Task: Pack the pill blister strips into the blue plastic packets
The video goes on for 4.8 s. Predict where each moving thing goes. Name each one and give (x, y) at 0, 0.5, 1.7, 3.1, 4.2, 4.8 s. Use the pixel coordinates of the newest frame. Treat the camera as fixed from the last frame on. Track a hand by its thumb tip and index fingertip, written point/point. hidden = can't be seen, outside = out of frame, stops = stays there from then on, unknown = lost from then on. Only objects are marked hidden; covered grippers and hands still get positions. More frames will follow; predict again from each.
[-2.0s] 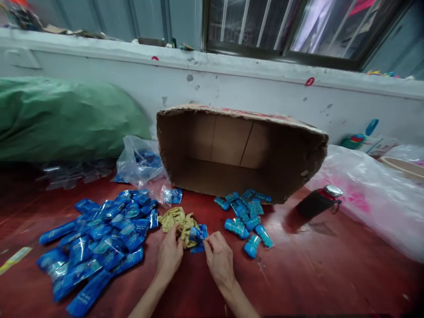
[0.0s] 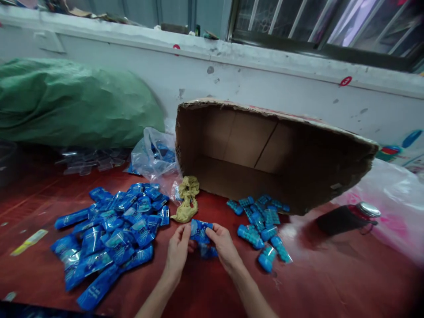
blue plastic packet: (200, 231) (218, 230) (209, 247) (204, 261) (201, 262) (209, 264)
teal pill blister strip: (250, 236) (250, 236) (250, 236) (227, 254) (211, 266) (214, 275)
right hand: (204, 228)/(203, 234) (223, 231)/(222, 238) (218, 241)/(216, 251) (235, 240)/(231, 235) (214, 277)/(215, 262) (219, 288)/(215, 249)

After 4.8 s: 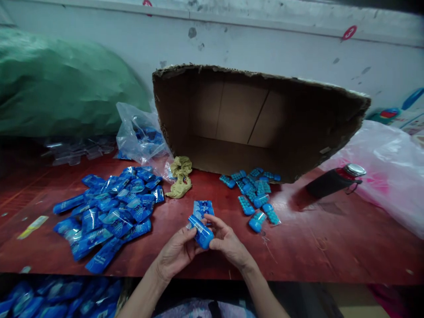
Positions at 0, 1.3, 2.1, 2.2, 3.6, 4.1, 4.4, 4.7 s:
blue plastic packet: (199, 229) (125, 196) stops
blue plastic packet: (203, 209) (203, 209) (200, 212) (201, 212) (201, 225) stops
teal pill blister strip: (246, 205) (246, 205) (246, 205) (246, 205) (246, 205) (246, 205) (227, 209) (218, 214)
left hand: (198, 227)/(202, 221) (146, 202)/(156, 199) (186, 202)/(186, 193) (187, 206)/(185, 194) (203, 220)/(202, 224) (202, 223)/(200, 228) (196, 224)/(197, 228) (195, 225)/(196, 228)
right hand: (208, 246)/(205, 216) (194, 204)/(197, 190) (208, 213)/(206, 215) (209, 214)/(206, 215) (208, 217)/(208, 227) (229, 210)/(228, 213) (228, 216)/(225, 213) (216, 222)/(213, 214)

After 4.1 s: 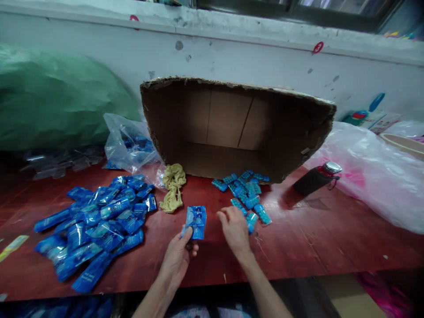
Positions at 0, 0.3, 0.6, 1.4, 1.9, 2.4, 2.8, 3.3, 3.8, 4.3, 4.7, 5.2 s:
blue plastic packet: (194, 232) (193, 231) (193, 232) (191, 236) (196, 242) (194, 240) (191, 235) (186, 231) (188, 233) stops
teal pill blister strip: (238, 206) (219, 213) (211, 218) (211, 218) (211, 218) (211, 222) (213, 227) (216, 225) (206, 237) (206, 242) (204, 242) (198, 248)
left hand: (195, 228)/(193, 234) (190, 230)/(190, 235) (189, 231)/(190, 234) (188, 232)/(193, 237) (194, 237)/(197, 240) (190, 235)/(190, 244) (185, 232)/(186, 240) (182, 230)/(184, 238) (182, 230)/(185, 237) (181, 229)/(184, 237) (188, 229)/(190, 231) (189, 232)/(195, 229)
right hand: (221, 213)/(221, 217) (222, 220)/(218, 217) (209, 227)/(206, 219) (200, 241)/(197, 225) (204, 236)/(201, 226) (210, 220)/(213, 207) (215, 216)/(215, 217) (214, 231)/(211, 220) (205, 245)/(198, 226) (203, 252)/(198, 233) (200, 250)/(197, 233) (200, 254)/(199, 224)

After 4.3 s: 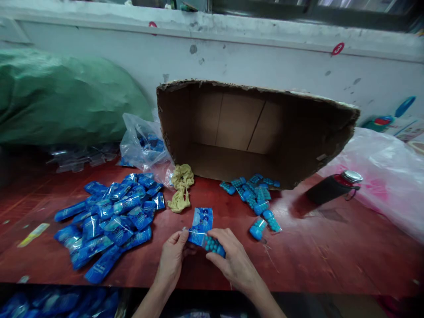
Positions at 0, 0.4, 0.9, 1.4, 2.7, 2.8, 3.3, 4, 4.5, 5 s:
blue plastic packet: (196, 238) (196, 235) (196, 237) (197, 239) (201, 240) (201, 240) (201, 241) stops
teal pill blister strip: (214, 246) (211, 245) (205, 250) (206, 252) (210, 249) stops
left hand: (189, 230)/(191, 238) (195, 231)/(197, 232) (197, 234)/(202, 231) (200, 239)/(206, 232) (207, 242)/(214, 239) (205, 240)/(212, 239) (207, 244)/(211, 239) (208, 244)/(215, 245) (211, 250)/(218, 249) (207, 247)/(214, 244)
right hand: (210, 255)/(205, 235) (207, 253)/(204, 235) (207, 257)/(207, 226) (207, 266)/(204, 225) (213, 255)/(209, 234) (211, 256)/(207, 236) (211, 255)/(210, 234) (213, 259)/(209, 237) (211, 259)/(209, 239) (210, 261)/(204, 239)

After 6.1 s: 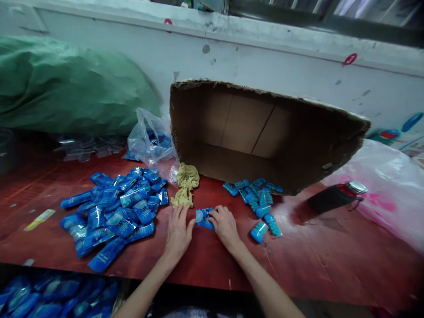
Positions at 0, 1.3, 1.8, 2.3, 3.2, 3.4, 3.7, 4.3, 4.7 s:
blue plastic packet: (205, 218) (203, 228) (214, 226) (214, 229) (208, 235) (212, 232) (218, 229) (210, 237) (210, 236)
left hand: (193, 219)/(190, 206) (199, 223)/(201, 225) (194, 199)/(190, 188) (218, 227)/(215, 228) (200, 221)/(202, 222) (194, 200)/(191, 190) (191, 203)/(188, 192) (206, 229)/(205, 237) (206, 228)/(204, 238)
right hand: (210, 216)/(208, 215) (210, 223)/(210, 233) (222, 221)/(222, 228) (220, 223)/(220, 234) (214, 227)/(211, 224) (217, 224)/(216, 228) (223, 221)/(222, 229) (212, 228)/(210, 233) (212, 226)/(212, 238)

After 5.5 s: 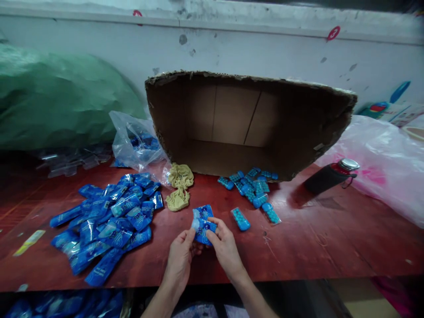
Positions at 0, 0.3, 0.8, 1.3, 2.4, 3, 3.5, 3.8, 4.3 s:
blue plastic packet: (203, 231) (209, 226) (209, 222) (202, 232) (198, 228) (196, 228) (196, 228) (199, 230) (202, 235)
teal pill blister strip: (240, 219) (240, 219) (240, 219) (240, 219) (225, 226) (218, 234) (219, 233) (216, 236) (211, 244)
left hand: (197, 230)/(199, 237) (189, 214)/(184, 202) (196, 219)/(194, 213) (204, 229)/(202, 226) (196, 229)/(196, 233) (196, 227)/(195, 230) (193, 227)/(194, 230) (198, 228)/(198, 228) (202, 232)/(206, 227)
right hand: (206, 231)/(206, 220) (212, 227)/(211, 219) (215, 222)/(214, 223) (207, 226)/(207, 233) (227, 226)/(227, 220) (220, 235)/(219, 229) (218, 237)/(218, 229) (213, 240)/(211, 231) (212, 247)/(212, 225)

